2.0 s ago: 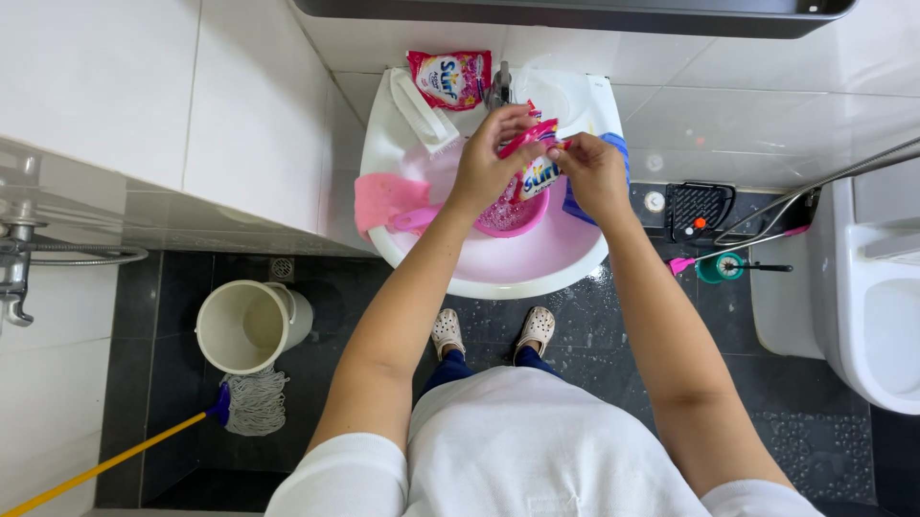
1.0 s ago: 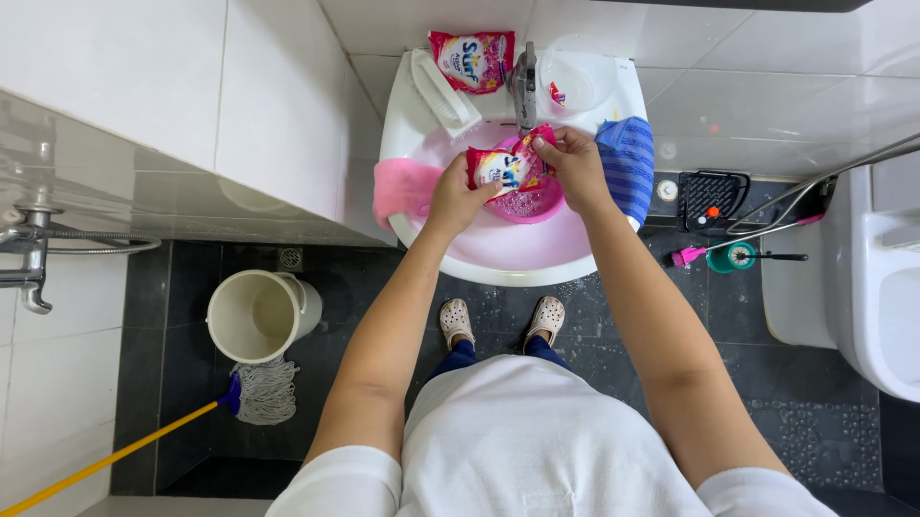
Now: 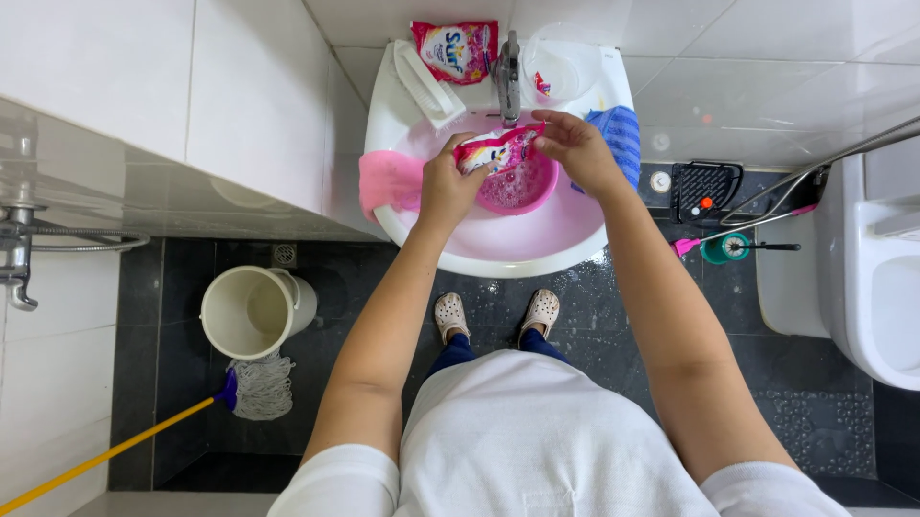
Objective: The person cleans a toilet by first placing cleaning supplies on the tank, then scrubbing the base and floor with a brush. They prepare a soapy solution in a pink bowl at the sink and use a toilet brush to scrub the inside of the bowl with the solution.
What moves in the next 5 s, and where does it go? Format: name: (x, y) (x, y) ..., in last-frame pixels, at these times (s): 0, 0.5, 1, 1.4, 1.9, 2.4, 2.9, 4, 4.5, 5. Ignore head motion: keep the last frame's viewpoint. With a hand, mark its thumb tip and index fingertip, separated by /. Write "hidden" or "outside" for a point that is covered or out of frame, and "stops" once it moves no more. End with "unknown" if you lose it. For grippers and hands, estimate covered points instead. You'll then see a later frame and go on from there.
opened pink Surf detergent sachet: (497, 149) (490, 141) (492, 144) (499, 148) (511, 151) (615, 34) (602, 29) stops
pink plastic dipper bowl with handle: (515, 178) (515, 178) (515, 178) (515, 178) (515, 178) (515, 178) (515, 178) (528, 125) (535, 129) (535, 129)
white hand scrub brush: (427, 85) (427, 85) (427, 85) (427, 85) (427, 85) (427, 85) (427, 85) (427, 85) outside outside
left hand: (493, 164)/(476, 140) (486, 148)/(467, 127) (486, 154)/(470, 133) (488, 161)/(478, 139) (514, 163)/(515, 155) (560, 150)/(565, 141) (548, 171)/(544, 162) (515, 129)/(512, 129) (469, 59)/(453, 41) (491, 85)/(489, 68)
right hand: (536, 144)/(532, 116) (545, 137)/(542, 120) (560, 135)/(555, 124) (541, 158)/(544, 121) (545, 122)/(542, 119) (685, 16)/(669, 17) (561, 160)/(553, 149) (520, 162)/(515, 161) (514, 166)/(510, 168) (513, 166)/(517, 168)

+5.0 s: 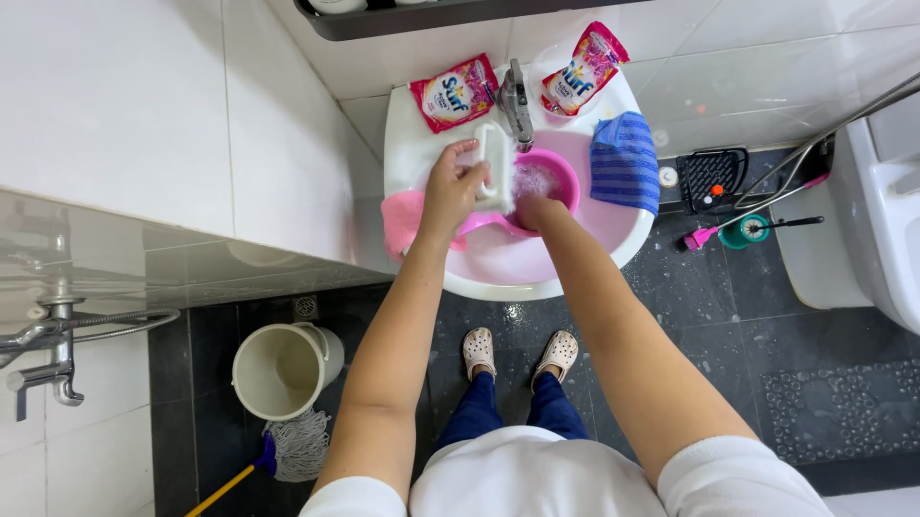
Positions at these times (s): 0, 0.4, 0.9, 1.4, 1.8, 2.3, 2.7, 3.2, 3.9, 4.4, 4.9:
pink plastic dipper bowl with handle: (538, 187) (538, 187) (531, 214) (560, 235) (676, 269) (867, 361) (906, 408) (898, 402) (886, 378) (863, 333) (847, 317)
white hand scrub brush: (492, 167) (470, 169) (472, 198) (495, 215) (590, 227) (765, 300) (830, 351) (836, 355) (805, 342) (807, 319) (686, 271)
left hand: (483, 164)/(478, 146) (477, 210)/(479, 185) (512, 240)/(483, 210) (521, 254)/(511, 236) (623, 292)/(619, 256) (804, 364)/(798, 335) (851, 406)/(848, 377) (842, 401)/(838, 370) (803, 376)/(792, 355) (790, 340)/(778, 321) (658, 273)/(666, 252)
right hand: (516, 216)/(520, 216) (538, 235)/(535, 239) (535, 212)/(528, 214) (567, 221)/(556, 221) (646, 250)/(633, 247) (795, 333)/(785, 325) (834, 364)/(827, 355) (807, 370)/(804, 353) (871, 356)/(876, 348) (785, 331)/(762, 317) (781, 326)/(767, 324)

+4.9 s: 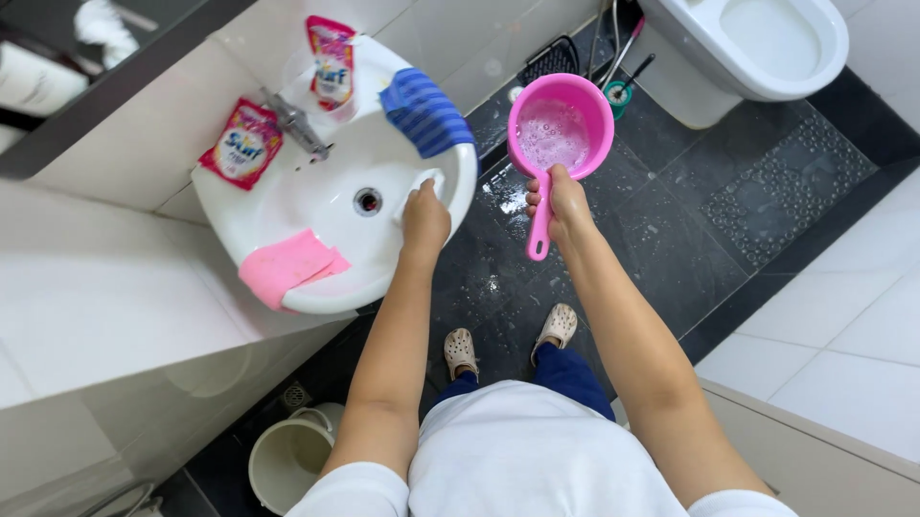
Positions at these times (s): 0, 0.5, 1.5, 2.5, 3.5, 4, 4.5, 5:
pink plastic dipper bowl with handle: (559, 128) (681, 138) (726, 106) (728, 103) outside outside outside outside
white hand scrub brush: (420, 190) (392, 215) hidden hidden hidden hidden hidden hidden
toilet brush with black handle: (632, 78) (632, 78) (632, 78) (642, 91) (868, 80) (877, 56) (883, 34) (895, 40)
left hand: (433, 201)/(429, 179) (670, 125)/(668, 123) (667, 82)/(667, 85) (629, 103)/(630, 108) (830, 117)/(818, 106) (841, 88)/(828, 87) (846, 70)/(836, 65) (852, 67)/(842, 65)
right hand: (550, 168)/(540, 175) (662, 168)/(656, 180) (697, 134)/(702, 136) (705, 127)/(707, 131) outside outside outside outside

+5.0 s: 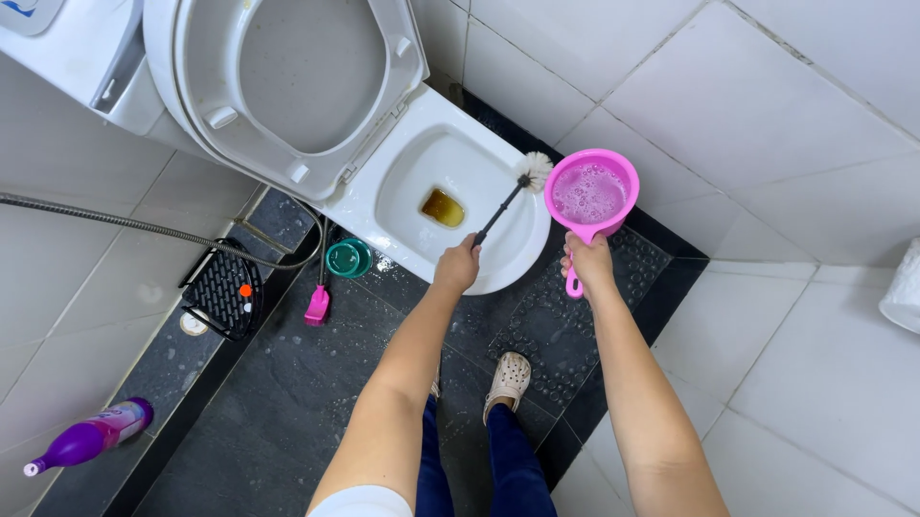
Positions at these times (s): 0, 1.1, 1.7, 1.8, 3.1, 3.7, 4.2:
pink plastic dipper bowl with handle: (591, 192) (527, 148) (518, 153) (522, 156) (533, 180) (539, 172) (542, 177)
toilet brush with black handle: (507, 204) (468, 176) (460, 164) (448, 156) (468, 196) (491, 222) (440, 195)
left hand: (477, 247)/(476, 234) (449, 223)/(446, 226) (449, 207)/(452, 210) (438, 202)/(441, 208) (460, 227)/(460, 221) (469, 250)/(470, 242) (438, 233)/(439, 236)
right hand: (568, 232)/(569, 237) (507, 189)/(509, 192) (502, 193)/(505, 195) (504, 194)/(508, 199) (519, 218)/(527, 221) stops

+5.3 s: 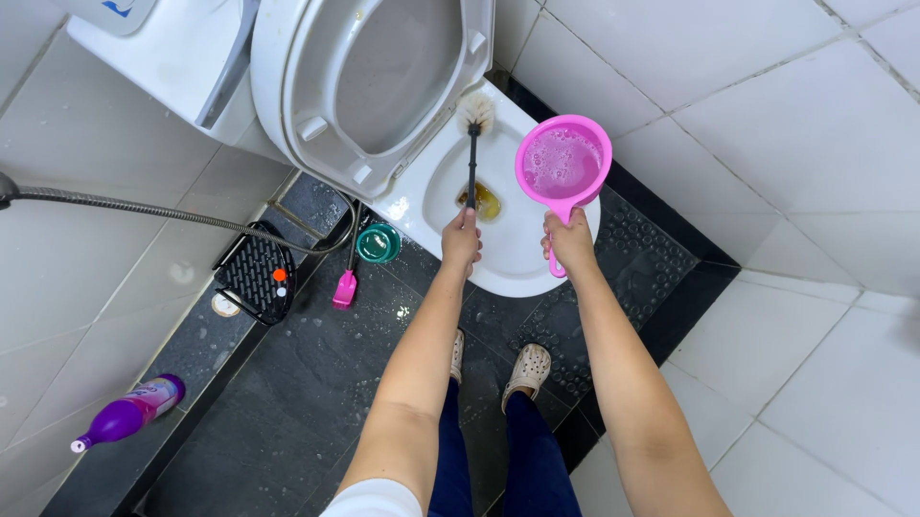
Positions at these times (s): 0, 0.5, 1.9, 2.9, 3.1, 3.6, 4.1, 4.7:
pink plastic dipper bowl with handle: (563, 162) (533, 163) (444, 245) (514, 317) (538, 327) (603, 324) (646, 300) (647, 289)
toilet brush with black handle: (473, 162) (440, 162) (380, 270) (425, 319) (443, 325) (517, 318) (568, 272) (577, 280)
left hand: (472, 211)/(473, 207) (421, 218)/(412, 207) (367, 325)/(360, 307) (397, 367)/(395, 347) (415, 373)/(413, 354) (495, 362)/(490, 343) (538, 317)/(533, 297) (540, 325)/(537, 304)
right hand: (546, 212)/(554, 210) (520, 215)/(529, 214) (436, 291)/(452, 287) (489, 349)/(501, 354) (512, 360)/(522, 362) (576, 358)/(586, 359) (619, 334)/(629, 334) (618, 323)/(626, 326)

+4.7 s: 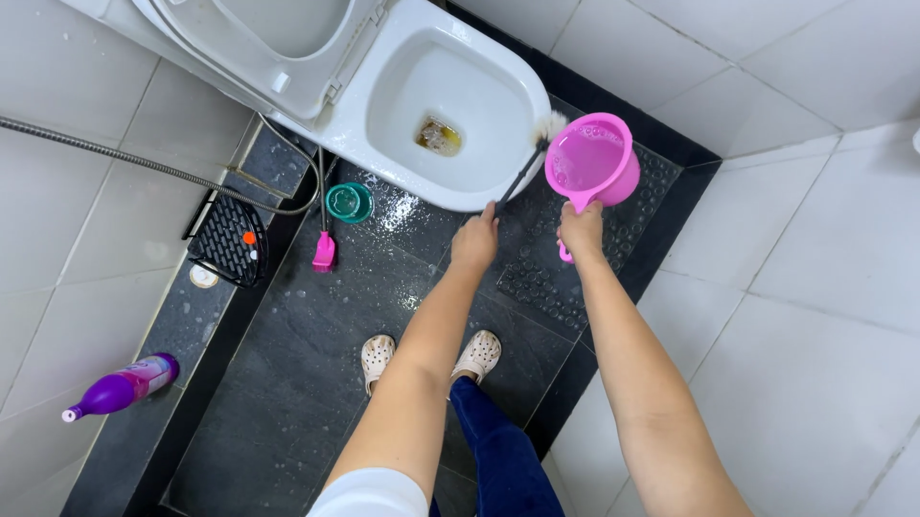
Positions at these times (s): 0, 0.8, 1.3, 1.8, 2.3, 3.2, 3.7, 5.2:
pink plastic dipper bowl with handle: (591, 159) (563, 145) (573, 97) (567, 79) (535, 85) (546, 104) (532, 104) (510, 118)
toilet brush with black handle: (525, 169) (501, 163) (513, 153) (459, 103) (421, 119) (449, 136) (461, 146) (440, 142)
left hand: (495, 222)/(490, 203) (487, 209)/(485, 200) (489, 183)/(493, 184) (461, 149)/(462, 153) (415, 164)/(411, 157) (437, 160)/(432, 160) (460, 167)/(461, 166) (426, 153)/(427, 154)
right hand: (568, 200)/(579, 205) (545, 186)/(550, 190) (558, 144)/(563, 149) (556, 132)/(563, 135) (532, 139)/(541, 141) (540, 153)/(549, 155) (531, 157)/(537, 157) (510, 166)/(516, 168)

